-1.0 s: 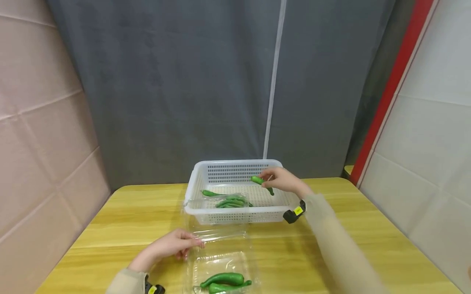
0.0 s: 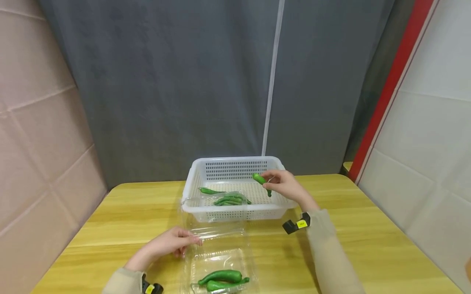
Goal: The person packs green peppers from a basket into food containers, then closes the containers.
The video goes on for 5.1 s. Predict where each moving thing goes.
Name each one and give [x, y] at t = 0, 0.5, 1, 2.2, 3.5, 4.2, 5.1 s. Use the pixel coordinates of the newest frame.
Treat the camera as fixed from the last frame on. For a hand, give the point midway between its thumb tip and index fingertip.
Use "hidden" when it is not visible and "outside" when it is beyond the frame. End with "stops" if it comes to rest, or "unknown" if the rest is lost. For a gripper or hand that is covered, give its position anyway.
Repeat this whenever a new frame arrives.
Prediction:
green pepper with upturned tip: [263, 181] [262, 181] [258, 183] [223, 227] [221, 257] [223, 266] [221, 267]
right hand: [261, 182] [261, 184] [257, 187] [219, 232] [215, 262] [224, 269] [222, 275]

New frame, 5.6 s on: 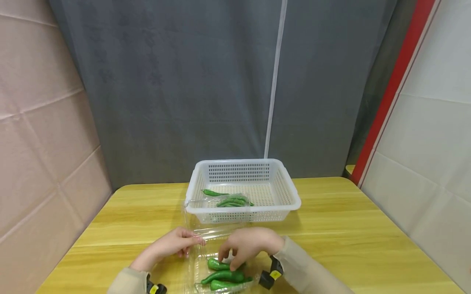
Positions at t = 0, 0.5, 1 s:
right hand: [225, 269] [233, 236] [245, 183]

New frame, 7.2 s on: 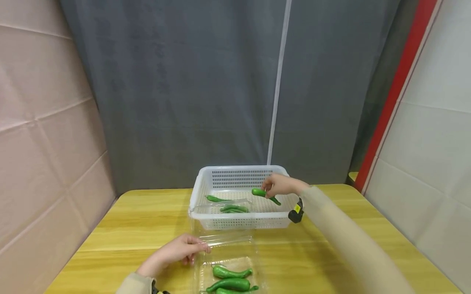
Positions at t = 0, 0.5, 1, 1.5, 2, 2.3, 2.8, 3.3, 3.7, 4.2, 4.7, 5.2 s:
tapered green pepper: [266, 194] [268, 197] [272, 201] [273, 200] [269, 206] [263, 212] [249, 227] [238, 240] [234, 248] [229, 256] [228, 261] [228, 262]
right hand: [264, 195] [267, 200] [270, 204] [272, 203] [267, 210] [261, 215] [246, 230] [236, 244] [233, 254] [230, 262] [232, 267] [231, 268]

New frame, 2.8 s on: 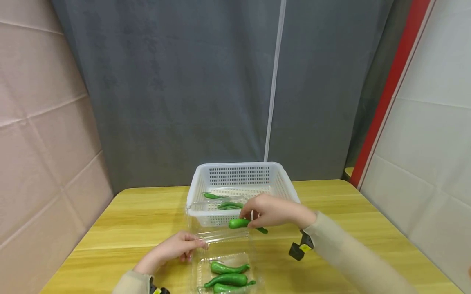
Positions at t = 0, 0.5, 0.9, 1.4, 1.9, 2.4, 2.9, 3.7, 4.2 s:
tapered green pepper: [247, 224] [235, 237] [231, 245] [226, 252] [226, 257] stops
right hand: [244, 226] [234, 241] [231, 251] [228, 259] [230, 263] stops

